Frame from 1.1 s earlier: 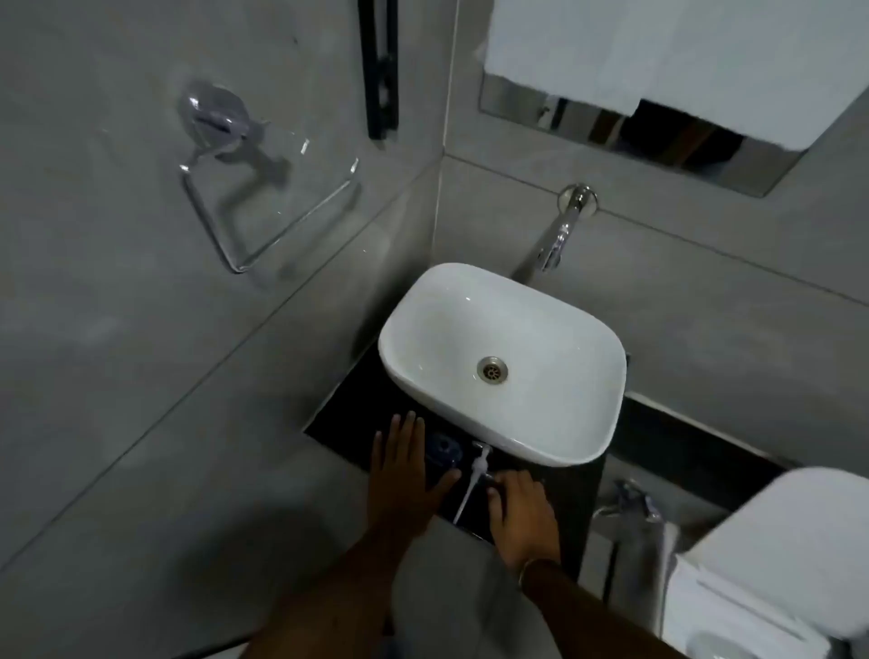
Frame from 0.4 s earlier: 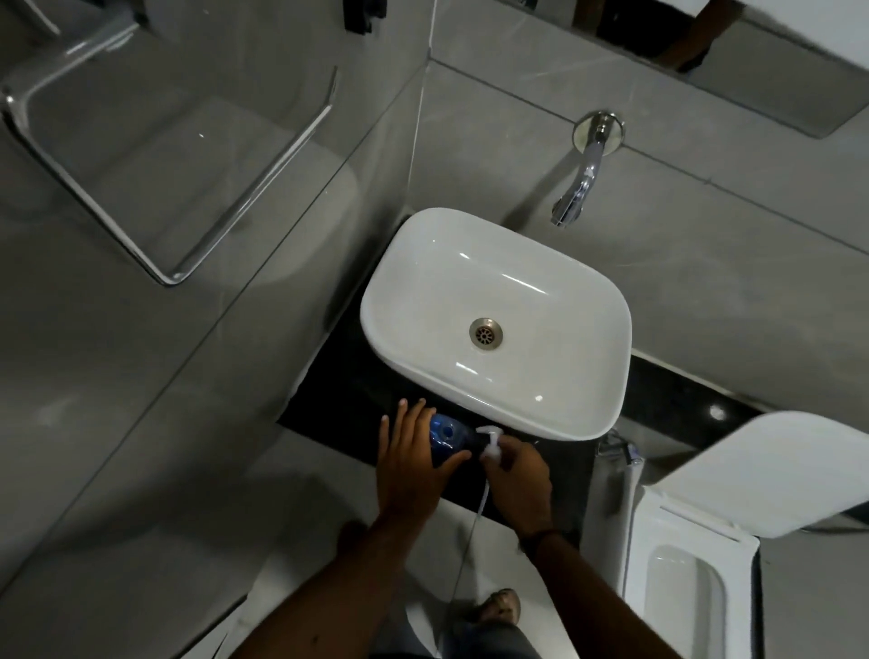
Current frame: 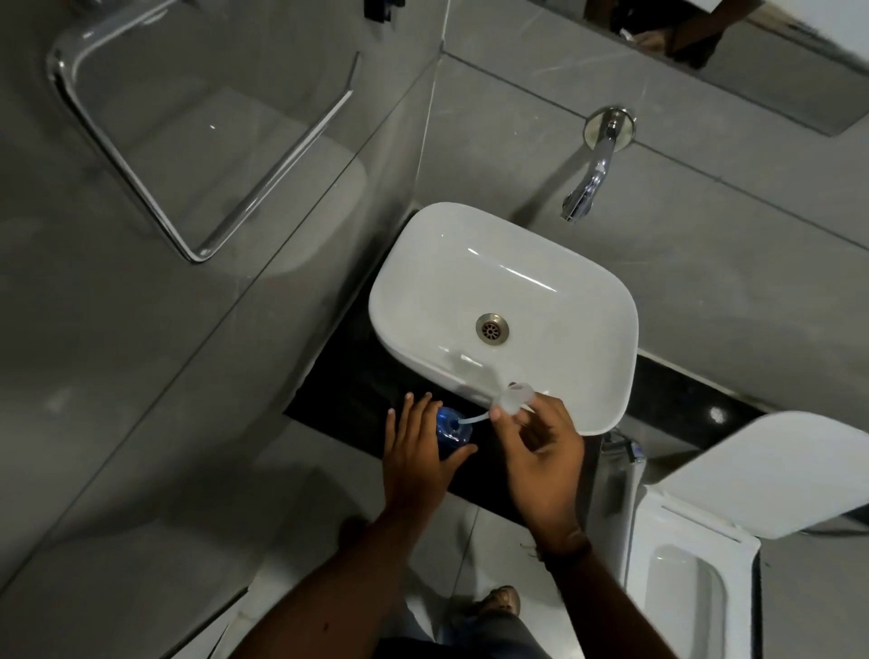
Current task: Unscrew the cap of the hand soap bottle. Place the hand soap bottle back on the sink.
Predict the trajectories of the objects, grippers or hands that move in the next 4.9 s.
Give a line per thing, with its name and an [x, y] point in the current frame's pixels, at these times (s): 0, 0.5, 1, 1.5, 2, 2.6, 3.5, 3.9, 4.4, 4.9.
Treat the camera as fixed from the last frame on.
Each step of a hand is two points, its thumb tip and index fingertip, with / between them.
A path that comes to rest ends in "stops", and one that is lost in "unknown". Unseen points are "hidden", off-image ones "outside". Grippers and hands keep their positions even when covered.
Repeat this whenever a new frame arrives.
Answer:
white pump cap with tube: [511, 399] [457, 417] [457, 420] [460, 423] [459, 425] [456, 418] [456, 420] [457, 423] [459, 424] [450, 419]
left hand: [473, 444]/[436, 405] [458, 433]/[435, 408] [450, 435]/[433, 407] [453, 433]/[434, 406] [455, 437]/[433, 406] [453, 440]/[434, 404] [456, 431]/[435, 407] [454, 437]/[435, 408] [471, 446]/[437, 410] [466, 436]/[428, 400]
right hand: [497, 413]/[506, 394] [451, 429]/[456, 411] [441, 437]/[451, 420] [453, 446]/[474, 435] [454, 442]/[452, 409] [442, 414]/[458, 421] [437, 421]/[462, 415] [443, 438]/[452, 415] [482, 419]/[478, 423] [468, 431]/[452, 428]

